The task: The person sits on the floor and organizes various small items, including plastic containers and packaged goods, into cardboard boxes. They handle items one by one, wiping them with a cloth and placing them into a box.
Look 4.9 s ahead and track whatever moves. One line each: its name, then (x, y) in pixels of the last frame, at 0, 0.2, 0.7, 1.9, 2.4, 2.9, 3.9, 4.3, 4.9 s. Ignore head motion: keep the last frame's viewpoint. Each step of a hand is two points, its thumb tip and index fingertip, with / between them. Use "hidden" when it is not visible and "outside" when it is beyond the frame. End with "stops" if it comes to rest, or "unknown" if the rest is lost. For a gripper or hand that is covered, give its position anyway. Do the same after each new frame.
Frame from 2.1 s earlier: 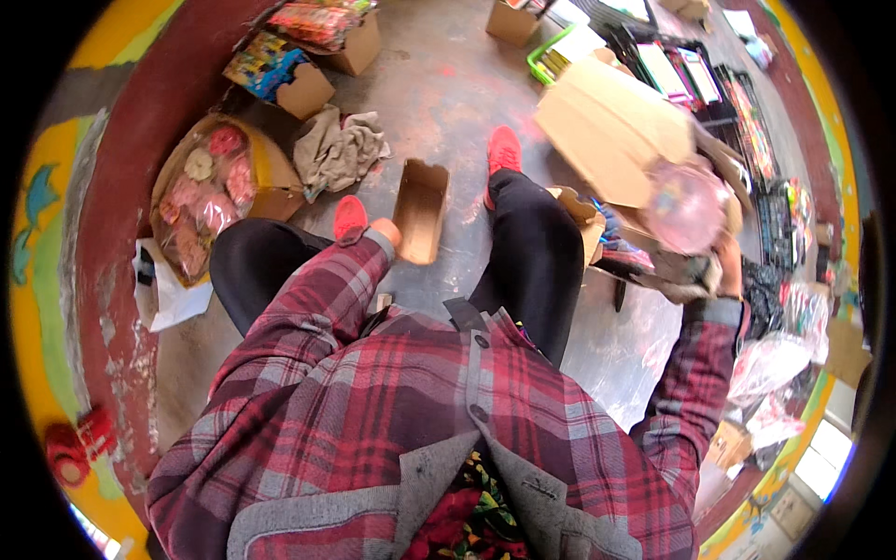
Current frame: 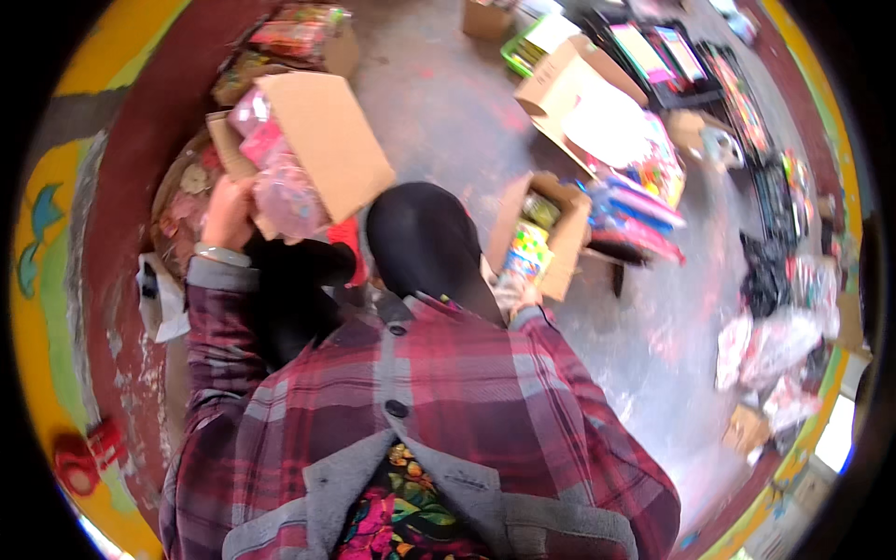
cardboard box with large flap holding pink packets: (301, 151) (271, 167) (252, 159) (255, 142) (261, 156) (417, 85) (534, 251) (532, 261) hidden
cardboard box of green and yellow packs: (536, 238) (521, 225) (470, 105) (393, 3) (375, 20) stops
beige wiping cloth with blue stripes: (507, 294) (527, 293) (498, 174) (430, 42) (432, 54) (509, 160) (547, 317) (563, 341) (577, 336)
round pink clear plastic container: (290, 197) (274, 210) (248, 203) (244, 184) (272, 195) (429, 126) (527, 279) (537, 291) (566, 291)
pink blister pack of colorful hair accessories: (266, 148) (249, 166) (221, 168) (226, 154) (250, 159) (413, 84) (527, 252) (537, 264) hidden
left hand: (254, 184)/(262, 177) (238, 196)/(244, 182) (215, 188)/(219, 175) (222, 162)/(224, 151) (235, 175)/(241, 160) (389, 95)/(386, 82) (337, 174)/(345, 169) (363, 174)/(374, 172) (356, 174)/(369, 171)
right hand: (524, 269)/(515, 268) (530, 270)/(524, 270) (494, 141)/(487, 143) (418, 18)/(423, 24) (412, 28)/(407, 37) (442, 127)/(447, 116) (545, 289)/(538, 278) (561, 313)/(567, 308) (538, 278)/(542, 268)

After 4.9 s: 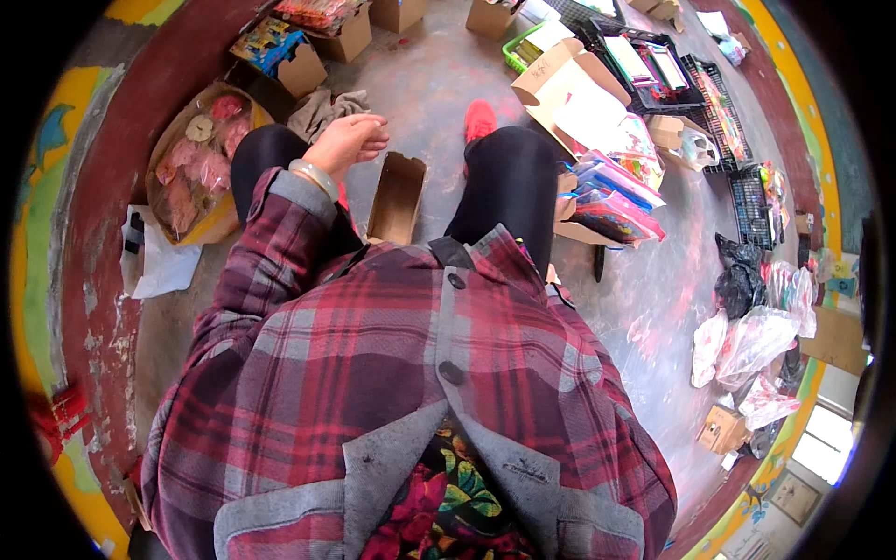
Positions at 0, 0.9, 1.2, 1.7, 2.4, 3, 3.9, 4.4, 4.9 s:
beige wiping cloth with blue stripes: (563, 310) (598, 287) (587, 251) (492, 158) (392, 110) (423, 149) (505, 156) (490, 151) (635, 230)
round pink clear plastic container: (552, 265) (618, 256) (616, 195) (416, 118) (390, 130) (391, 123) (403, 202) (404, 187) (406, 172)
left hand: (375, 122)/(385, 123) (400, 126)/(411, 128) (461, 129)/(478, 125) (391, 93)/(427, 87) (382, 110)/(410, 101) (360, 100)/(395, 89) (408, 171)/(400, 184) (403, 172)/(399, 173) (379, 207)/(372, 205)
right hand: (525, 255)/(529, 246) (626, 258)/(620, 241) (647, 191)/(611, 161) (513, 69)/(492, 82) (393, 149)/(384, 104) (430, 127)/(442, 97) (544, 127)/(521, 123) (533, 117)/(501, 118) (662, 221)/(655, 205)

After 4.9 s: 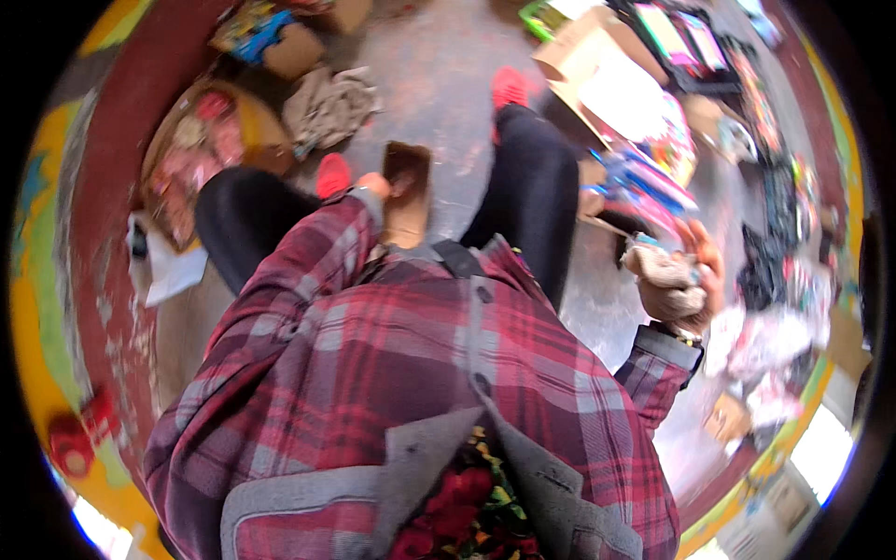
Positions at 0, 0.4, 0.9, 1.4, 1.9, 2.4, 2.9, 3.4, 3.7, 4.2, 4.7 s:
small narrow open cardboard box: (406, 193) (423, 162) (429, 174) stops
beige wiping cloth with blue stripes: (665, 279) (570, 315) (589, 302) (609, 287) (618, 274) (616, 142) (426, 118) (519, 147) (519, 166) (430, 206) (378, 179)
pink blister pack of colorful hair accessories: hidden (557, 246) (547, 239) (586, 251) (571, 197) (462, 124) (422, 94) (443, 87) (435, 89) (409, 122) (461, 120)
left hand: (399, 187)/(391, 183) (390, 162)/(386, 157) (378, 142)/(367, 133) (396, 130)/(399, 130) (505, 124)/(561, 135) (403, 93)/(467, 79) (384, 106)/(430, 90) (348, 94)/(408, 71) (352, 93)/(404, 72) (377, 113)/(427, 91) (389, 142)/(432, 130)
right hand: (696, 276)/(692, 255) (577, 284)/(575, 277) (562, 235)/(561, 224) (613, 257)/(614, 253) (634, 213)/(618, 191) (635, 65)/(630, 52) (414, 129)/(419, 77) (538, 85)/(520, 87) (552, 88)/(518, 80) (441, 208)/(426, 164) (379, 222)/(361, 172)

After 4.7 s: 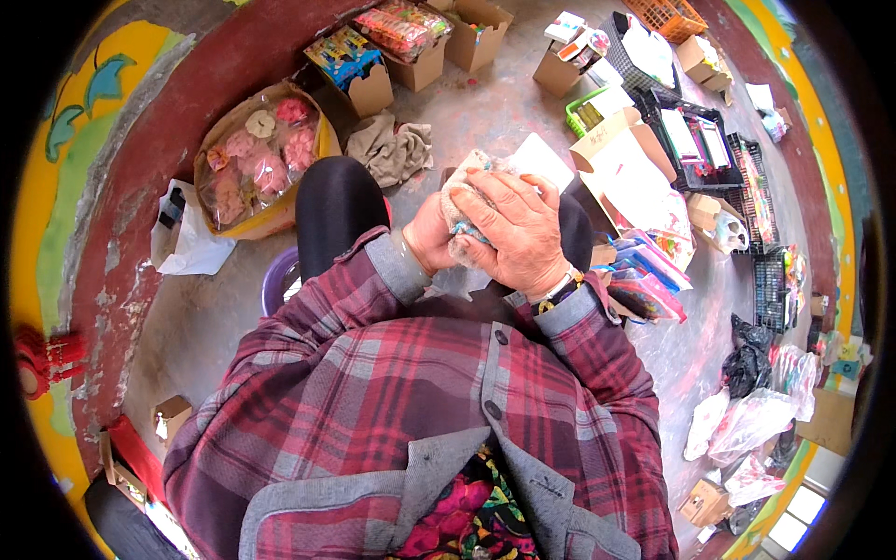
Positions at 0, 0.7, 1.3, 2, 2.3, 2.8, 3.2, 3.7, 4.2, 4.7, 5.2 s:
beige wiping cloth with blue stripes: (469, 200) (558, 158) (549, 192) (663, 273) (615, 356) (540, 335) (557, 338) (636, 336) (483, 242) (452, 220) (472, 175)
pink blister pack of colorful hair accessories: (529, 171) (496, 188) (460, 206) (471, 212) stops
pink blister pack of colorful hair accessories: hidden hidden hidden hidden (569, 293) (552, 291) (565, 297) (652, 252) (464, 171) (474, 167) (466, 233)
left hand: (470, 179)/(504, 176) (456, 194)/(505, 155) (456, 215)/(454, 203) (457, 199)/(460, 193) (462, 173)/(471, 170) (458, 195)/(469, 194) (462, 195)/(472, 196) (493, 187)/(505, 189) (434, 137)/(472, 138) (444, 146)/(498, 148) (457, 165)/(503, 175)
right hand: (460, 236)/(459, 191) (569, 127)/(572, 118) (578, 161)/(560, 156) (704, 262)/(683, 250) (627, 329)/(625, 313) (552, 307)/(545, 303) (574, 317)/(566, 311) (663, 291)/(658, 280) (495, 235)/(500, 232) (453, 254)/(439, 222) (486, 188)/(476, 160)

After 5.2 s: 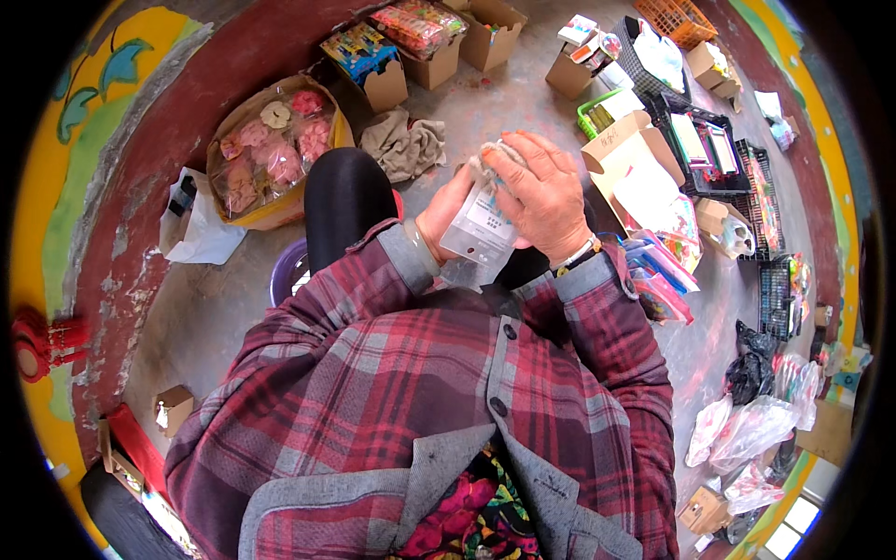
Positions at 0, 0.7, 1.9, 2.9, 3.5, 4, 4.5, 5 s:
beige wiping cloth with blue stripes: (493, 165) (602, 199) (585, 218) (567, 214) stops
pink blister pack of colorful hair accessories: (483, 224) (498, 202) (459, 172) (476, 217) (474, 217) (484, 217) (478, 212) (488, 211)
left hand: (476, 156)/(521, 169) (491, 179)/(507, 178) (449, 151)/(456, 159) (469, 198)/(466, 202) (473, 200)/(470, 203) (479, 213)/(476, 211) (468, 200)/(468, 197) (482, 213)/(481, 207)
right hand: (506, 179)/(497, 151) (640, 179)/(630, 171) (620, 205)/(611, 186) (595, 203)/(582, 190) (589, 201)/(574, 189) stops

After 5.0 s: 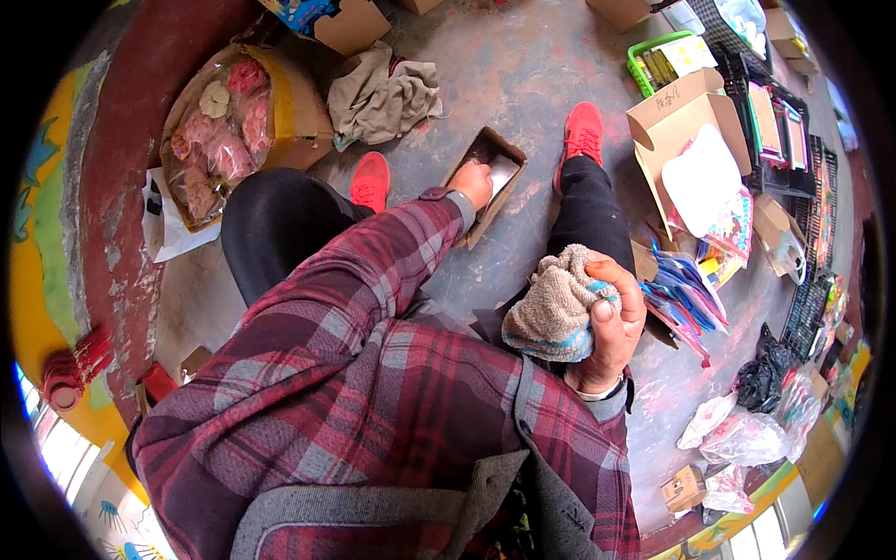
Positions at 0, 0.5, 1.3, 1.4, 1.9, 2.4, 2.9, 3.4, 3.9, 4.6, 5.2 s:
beige wiping cloth with blue stripes: (555, 305) (554, 304) (551, 304) (560, 310) (645, 423) (553, 323) (561, 322) (570, 322) (579, 321) (519, 389) (380, 344)
pink blister pack of colorful hair accessories: (497, 174) (488, 167) (498, 164) (498, 168) (498, 199) (498, 199) (498, 199) (498, 199) (498, 199) hidden hidden
pink blister pack of colorful hair accessories: hidden hidden hidden hidden (588, 336) (588, 336) (591, 310) (587, 302) (599, 331) (462, 524) (353, 453)
left hand: (487, 179)/(487, 170) (492, 187)/(483, 171) (501, 160)/(490, 157) (499, 162)/(490, 157) (498, 184)/(500, 175) (457, 233)/(465, 220) (459, 241)/(463, 225) (462, 248)/(468, 231) (472, 254)/(480, 237) (550, 318)/(562, 222) (422, 231)/(531, 261)

